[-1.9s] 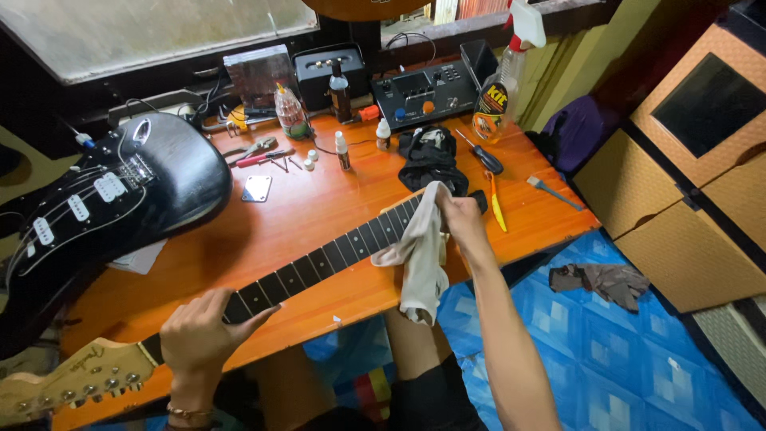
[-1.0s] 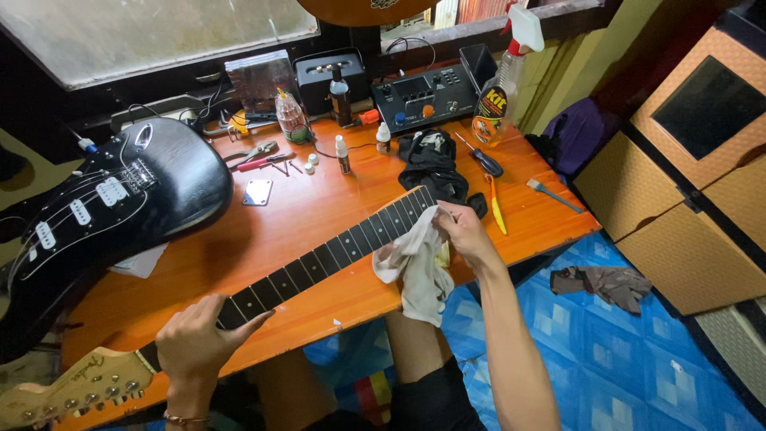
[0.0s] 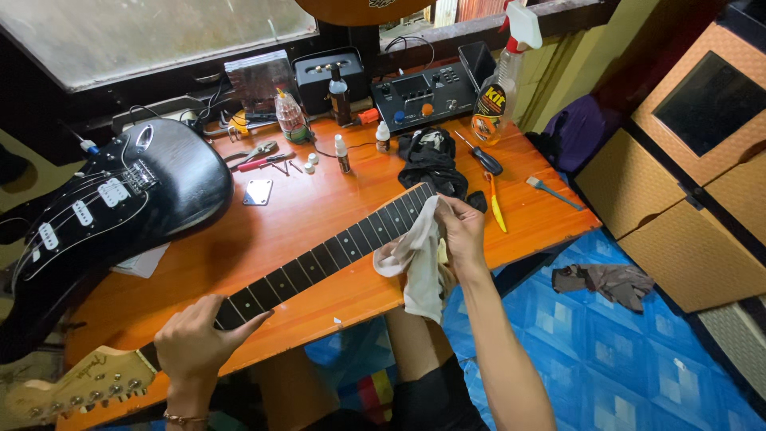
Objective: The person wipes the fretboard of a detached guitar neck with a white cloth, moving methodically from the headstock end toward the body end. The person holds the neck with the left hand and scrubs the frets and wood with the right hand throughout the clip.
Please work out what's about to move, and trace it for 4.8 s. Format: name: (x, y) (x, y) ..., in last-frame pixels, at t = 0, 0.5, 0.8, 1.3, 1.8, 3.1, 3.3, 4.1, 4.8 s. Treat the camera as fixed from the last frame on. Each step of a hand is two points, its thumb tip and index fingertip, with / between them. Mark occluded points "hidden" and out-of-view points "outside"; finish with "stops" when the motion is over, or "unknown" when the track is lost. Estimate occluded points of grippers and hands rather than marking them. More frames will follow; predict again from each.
right hand: (434, 201)/(434, 194) (431, 204)/(436, 210) (427, 195)/(433, 210) (429, 204)/(428, 204) (427, 205)/(413, 204) (429, 190)/(424, 203) (431, 212)/(427, 194) (433, 184)/(452, 212) (419, 217)/(426, 195)

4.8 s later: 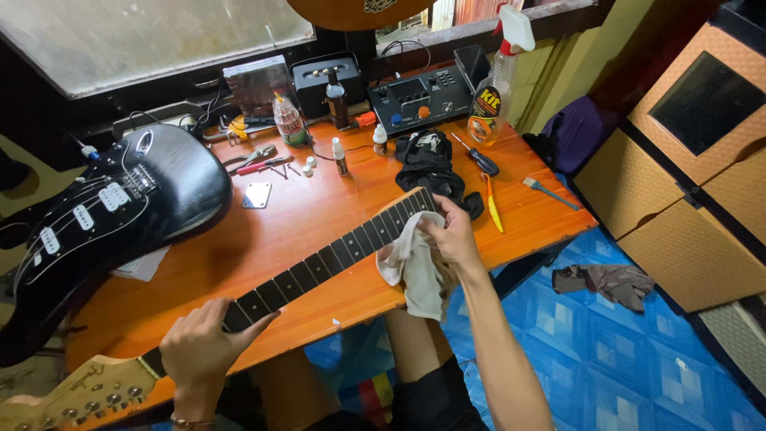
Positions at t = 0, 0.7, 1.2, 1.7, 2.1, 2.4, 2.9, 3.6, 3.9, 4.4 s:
detached guitar neck: (266, 298) (271, 296) (278, 294) (281, 290) (283, 286) (283, 287) (268, 296) (268, 289) (270, 287) (265, 262)
white cloth: (415, 261) (412, 257) (380, 268) (380, 262) (395, 264) (389, 271) (373, 265) (387, 277) stops
left hand: (277, 312)/(227, 322) (282, 312)/(234, 315) (292, 307)/(245, 312) (293, 302)/(243, 316) (294, 302)/(247, 309) (293, 308)/(248, 308) (291, 308)/(254, 296) (280, 309)/(252, 290) (276, 304)/(254, 284) (262, 277)/(248, 264)
right hand: (415, 218)/(422, 197) (408, 205)/(426, 195) (380, 236)/(422, 220) (380, 222)/(403, 228) (416, 202)/(443, 203) (389, 218)/(391, 214) (369, 272)/(367, 248) (387, 257)/(396, 230) stops

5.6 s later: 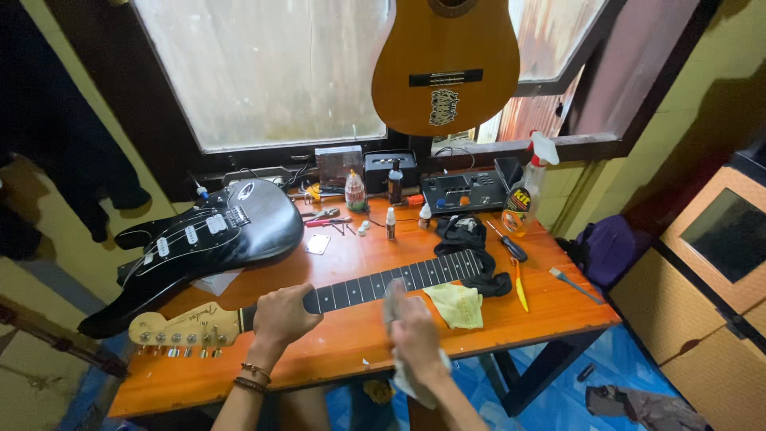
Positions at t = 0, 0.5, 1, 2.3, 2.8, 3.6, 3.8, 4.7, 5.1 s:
detached guitar neck: (326, 299) (323, 302) (329, 308) (325, 310) (320, 320) (307, 319) stops
white cloth: (399, 323) (383, 329) (400, 328) (413, 303) (421, 309) (431, 303) (425, 308) (418, 302) (418, 303)
left hand: (318, 313)/(310, 304) (320, 317)/(305, 312) (324, 328)/(318, 308) (322, 328)/(317, 308) (319, 337)/(311, 315) (308, 337)/(301, 314) (304, 337)/(299, 315) (304, 340)/(293, 326) (299, 338)/(307, 301)
right hand: (405, 315)/(396, 276) (388, 311)/(383, 278) (402, 305)/(400, 274) (408, 303)/(414, 297) (423, 297)/(425, 277) (432, 300)/(429, 282) (428, 310)/(425, 286) (402, 321)/(417, 300) (422, 317)/(417, 299)

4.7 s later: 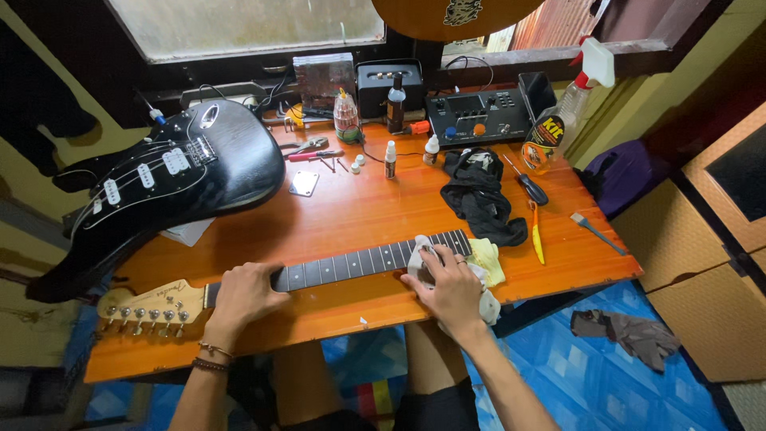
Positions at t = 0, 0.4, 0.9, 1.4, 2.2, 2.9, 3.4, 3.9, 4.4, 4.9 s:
white cloth: (421, 257) (422, 256) (431, 266) (422, 264) (459, 282) (448, 291) (462, 296) (461, 296) (468, 301) (461, 303)
left hand: (293, 297)/(280, 280) (287, 294)/(294, 253) (291, 292)/(296, 262) (302, 289)/(295, 263) (373, 279)/(366, 249) (386, 276)/(365, 255) (396, 277)/(368, 259) stops
right hand: (404, 278)/(421, 254) (426, 272)/(420, 252) (437, 266)/(424, 254) (418, 266)/(414, 249) (413, 278)/(405, 260) (460, 269)/(446, 247) (465, 257)/(451, 235) (474, 283)/(458, 256) (467, 258)/(452, 237) (460, 260)/(449, 237)

